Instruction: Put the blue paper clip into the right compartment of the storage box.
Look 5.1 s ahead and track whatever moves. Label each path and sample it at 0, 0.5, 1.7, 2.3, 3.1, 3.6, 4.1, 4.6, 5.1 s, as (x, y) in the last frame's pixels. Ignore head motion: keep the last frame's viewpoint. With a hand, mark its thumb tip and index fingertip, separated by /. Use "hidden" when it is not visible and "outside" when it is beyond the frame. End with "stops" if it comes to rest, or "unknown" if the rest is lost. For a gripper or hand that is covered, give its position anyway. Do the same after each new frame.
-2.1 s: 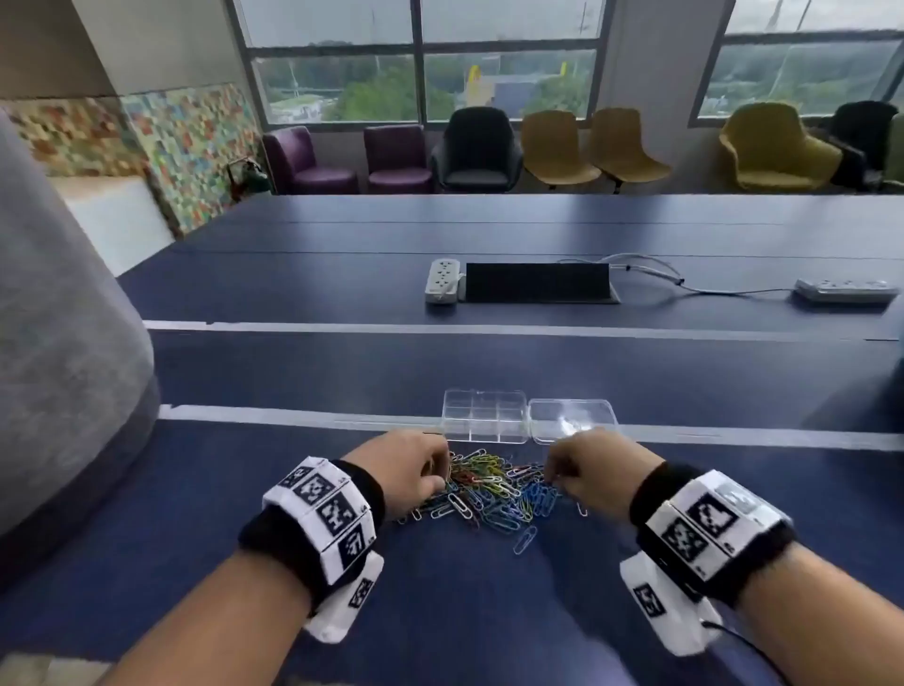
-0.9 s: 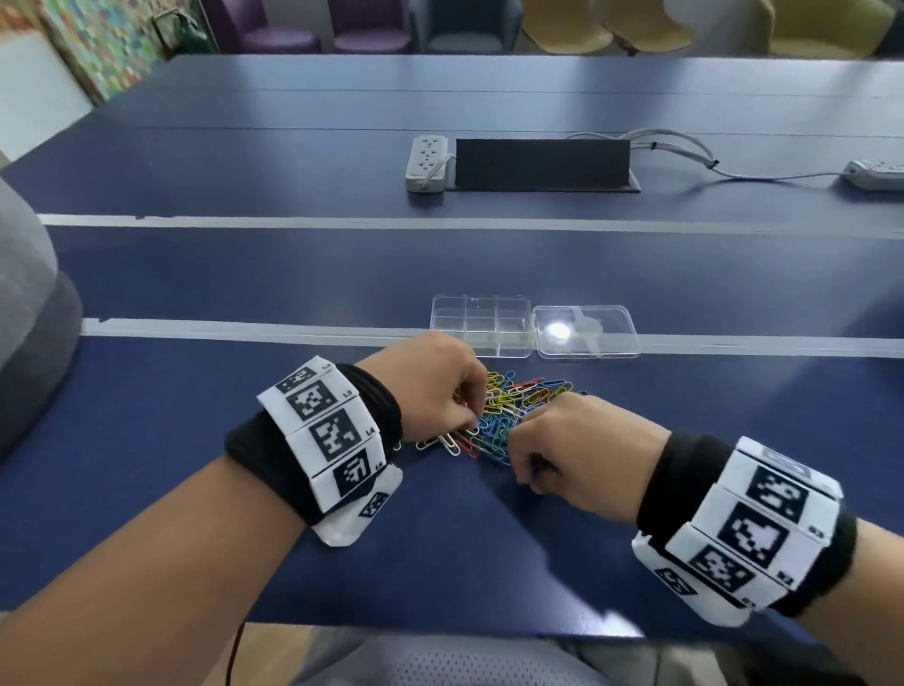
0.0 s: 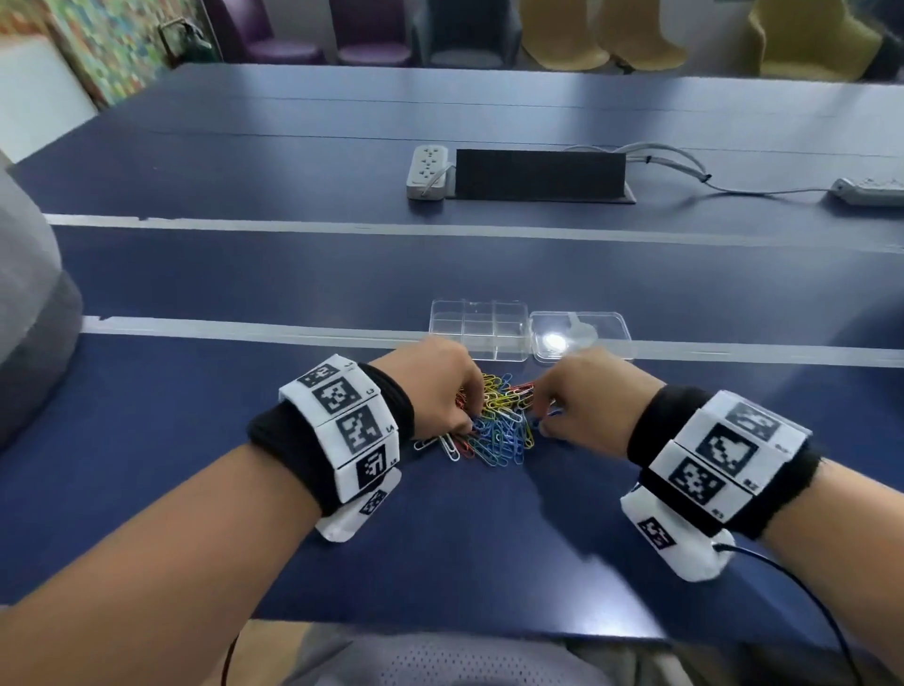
bunch of blue paper clips: hidden hidden hidden hidden hidden hidden (576, 427) (569, 413) (562, 400)
left hand: (482, 423)/(484, 412) (491, 414)/(479, 417) (488, 411)/(523, 403) (510, 447)/(509, 439) (479, 424)/(472, 418) (467, 415)/(471, 423) (476, 416)/(473, 420) (481, 364)/(453, 379) (442, 318)/(465, 330)
right hand: (534, 409)/(519, 405) (563, 398)/(531, 413) (561, 413)/(535, 411) (553, 435)/(551, 435) (545, 452)/(551, 447) (565, 422)/(552, 427) (547, 403)/(543, 417) (520, 468)/(524, 465) (532, 385)/(513, 395)

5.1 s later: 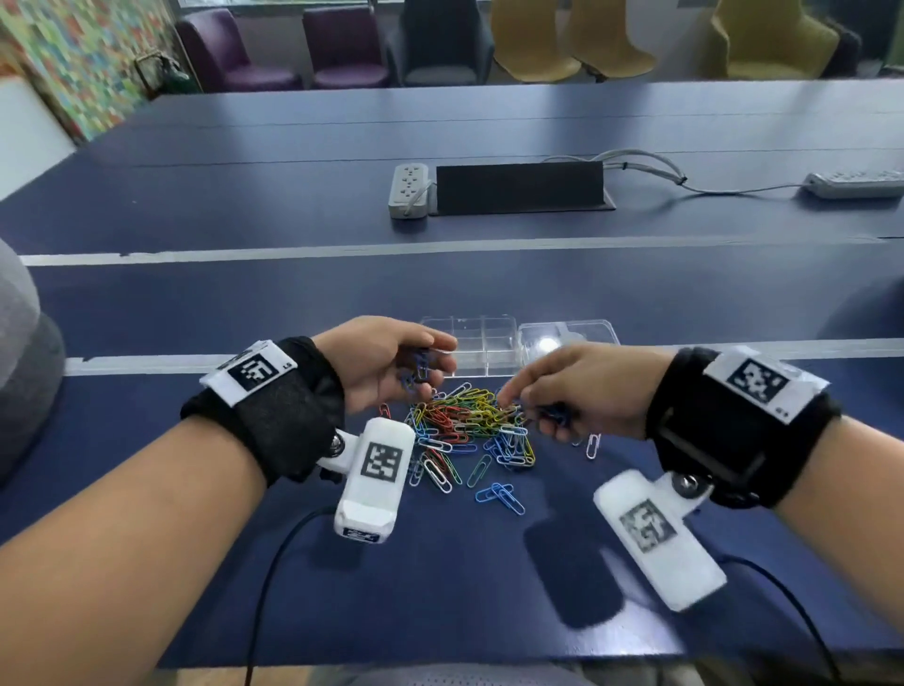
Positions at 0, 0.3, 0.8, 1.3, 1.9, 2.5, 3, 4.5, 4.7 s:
bunch of blue paper clips: (557, 414) (531, 352) (537, 373) (536, 334) (524, 351) (512, 368) stops
left hand: (430, 338)/(454, 349) (414, 353)/(449, 336) (439, 376)/(479, 338) (468, 319)/(502, 289) (465, 328)/(502, 310) (458, 326)/(479, 315) (451, 378)/(454, 381) (509, 388)/(514, 401) (510, 398)/(525, 400)
right hand: (526, 400)/(507, 412) (500, 339)/(494, 344) (509, 364)/(494, 368) (523, 333)/(504, 337) (499, 317)/(493, 326) (496, 311)/(482, 311) (499, 368)/(489, 375) (535, 396)/(523, 403) (522, 414)/(521, 409)

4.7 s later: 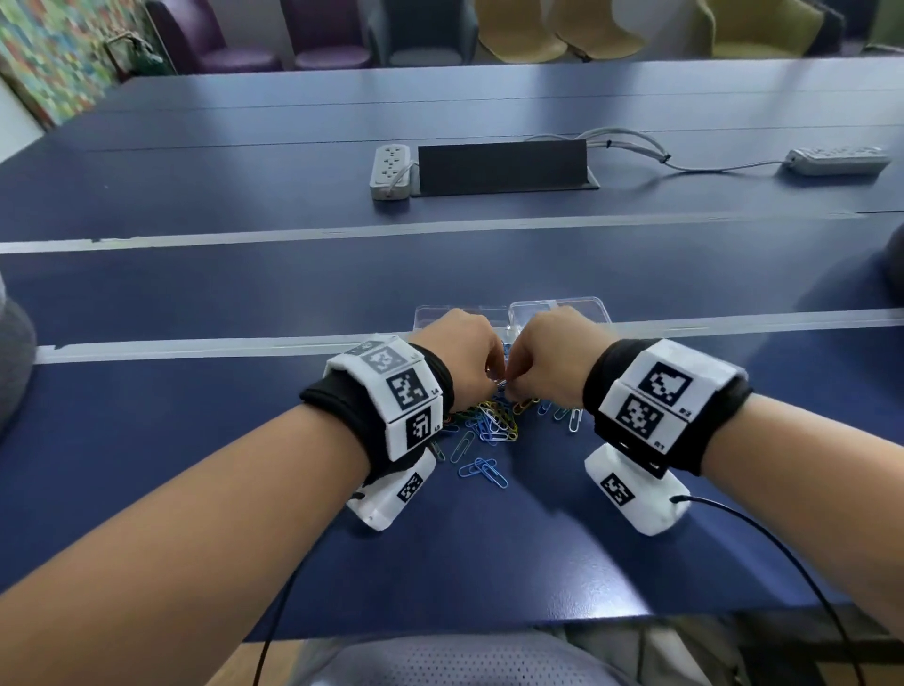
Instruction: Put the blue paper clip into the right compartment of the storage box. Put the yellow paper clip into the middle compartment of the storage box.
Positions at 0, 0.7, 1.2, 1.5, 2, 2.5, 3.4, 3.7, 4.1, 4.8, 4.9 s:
left hand: (492, 374)/(507, 376) (493, 385)/(508, 384) (486, 359)/(489, 366) (485, 316)/(487, 324) (508, 319)/(506, 317) (493, 315)/(500, 285) (434, 368)/(428, 370) (435, 390)/(428, 385) (426, 383)/(432, 373) (400, 358)/(398, 368) (416, 375)/(408, 374)
right hand: (504, 390)/(504, 386) (513, 378)/(516, 380) (528, 330)/(513, 340) (503, 326)/(503, 318) (517, 306)/(497, 305) (508, 310)/(485, 285) (516, 351)/(529, 351) (523, 376)/(540, 377) (486, 358)/(465, 375) (480, 358)/(477, 375) (473, 362)/(471, 375)

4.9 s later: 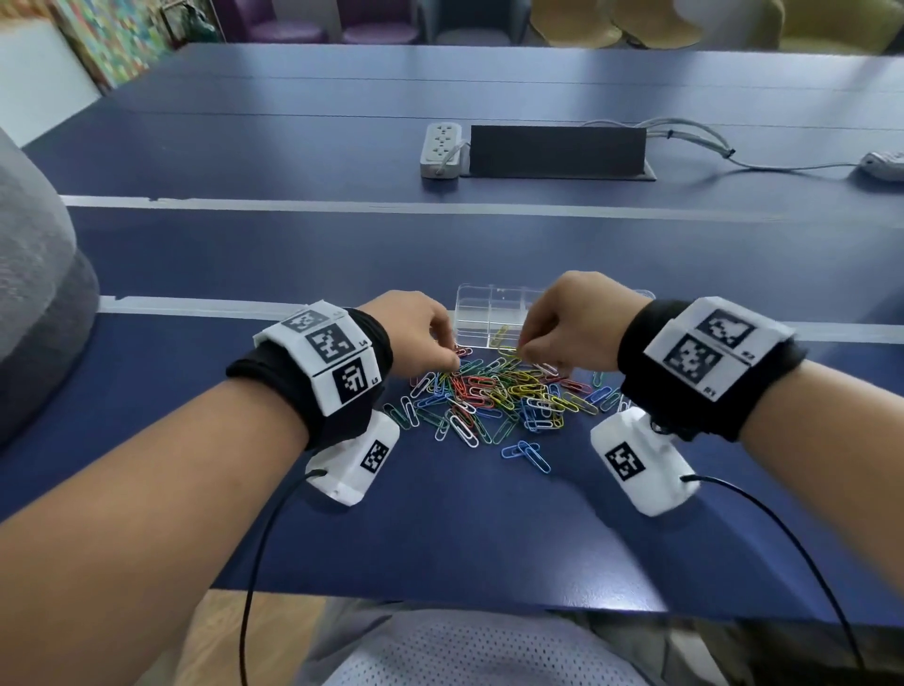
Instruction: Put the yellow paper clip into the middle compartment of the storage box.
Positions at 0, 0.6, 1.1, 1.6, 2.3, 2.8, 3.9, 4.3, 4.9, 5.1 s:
bunch of yellow paper clips: hidden (582, 336) (575, 343) (569, 350) hidden hidden (509, 332) stops
left hand: (462, 354)/(454, 352) (459, 369)/(454, 361) (468, 336)/(458, 337) (469, 342)/(490, 353) (515, 373)/(512, 379) (493, 306)/(488, 313) (505, 266)/(510, 285) (528, 205)/(505, 258) (518, 330)/(516, 340) (505, 365)/(508, 363)
right hand: (522, 345)/(519, 358) (543, 299)/(568, 317) (523, 363)/(520, 371) (543, 344)/(519, 350) (528, 361)/(534, 372) (512, 302)/(523, 306) (493, 269)/(497, 272) (542, 277)/(538, 279) (536, 344)/(524, 347) (526, 366)/(518, 363)

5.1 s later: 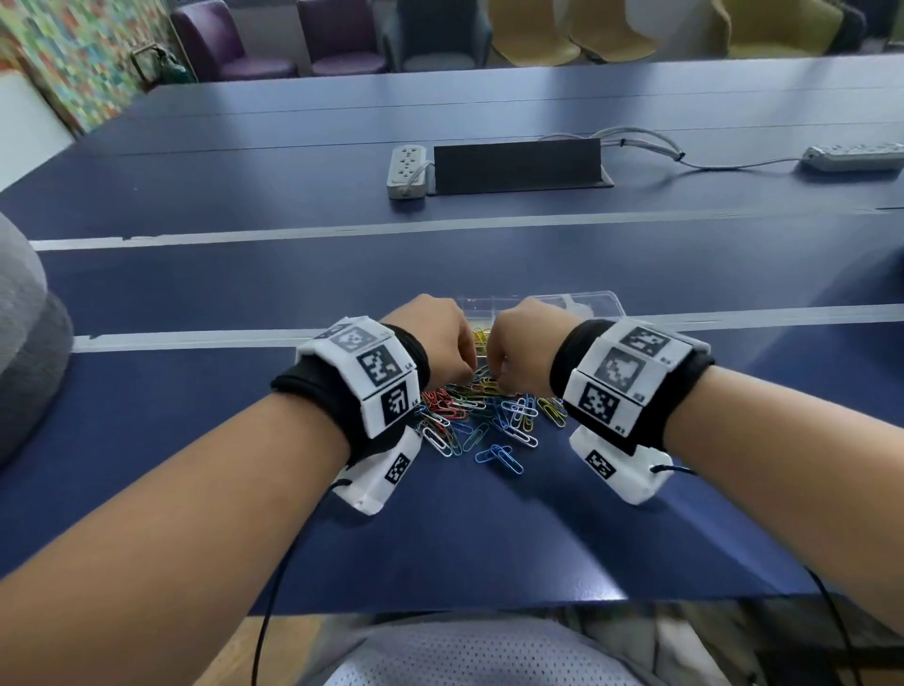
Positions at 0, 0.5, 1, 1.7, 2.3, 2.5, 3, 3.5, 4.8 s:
left hand: (474, 371)/(478, 369) (490, 378)/(489, 383) (501, 376)/(499, 388) (498, 387)/(485, 393) (482, 312)/(475, 325) (485, 316)/(478, 323) (465, 317)/(470, 312) (447, 325)/(479, 309) (482, 402)/(483, 400)
right hand: (495, 370)/(489, 368) (515, 344)/(504, 352) (558, 377)/(538, 389) (548, 402)/(537, 401) (527, 320)/(499, 315) (497, 292)/(480, 293) (476, 310)/(466, 313) (491, 293)/(457, 300) (534, 407)/(525, 416)

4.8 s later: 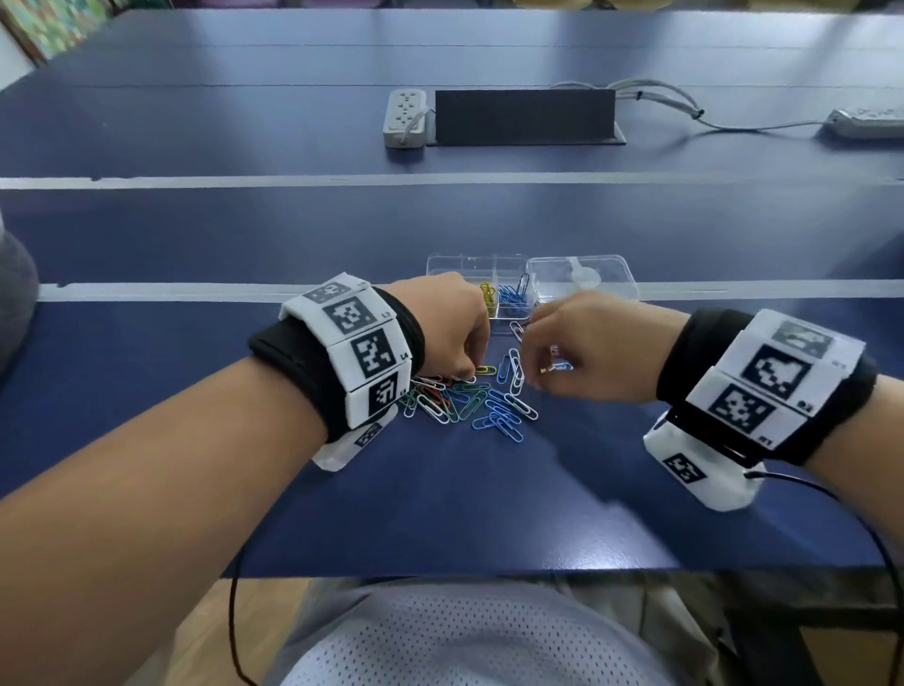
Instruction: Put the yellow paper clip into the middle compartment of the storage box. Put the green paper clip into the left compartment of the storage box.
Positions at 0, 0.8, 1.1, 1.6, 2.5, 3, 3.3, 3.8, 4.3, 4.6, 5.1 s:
yellow paper clip: (484, 371) (484, 371) (484, 371) (484, 371) (484, 371) (484, 371) (484, 371) (484, 371) (485, 339) hidden hidden
left hand: (481, 366)/(482, 365) (448, 338)/(462, 344) (486, 369)/(487, 365) (464, 358)/(470, 352) (467, 359)/(465, 343) (476, 354)/(474, 352) (486, 308)/(483, 314) (485, 268)/(482, 273) (487, 346)/(483, 332) (479, 308)/(480, 316) (513, 291)/(487, 290)
right hand: (536, 373)/(526, 383) (560, 380)/(572, 386) (553, 369)/(550, 381) (485, 308)/(467, 322) (492, 344)/(490, 353) (517, 312)/(499, 325) (522, 287)/(504, 292) (506, 273)/(492, 276) (491, 264)/(476, 261) (518, 250)/(485, 262) (570, 297)/(548, 309)

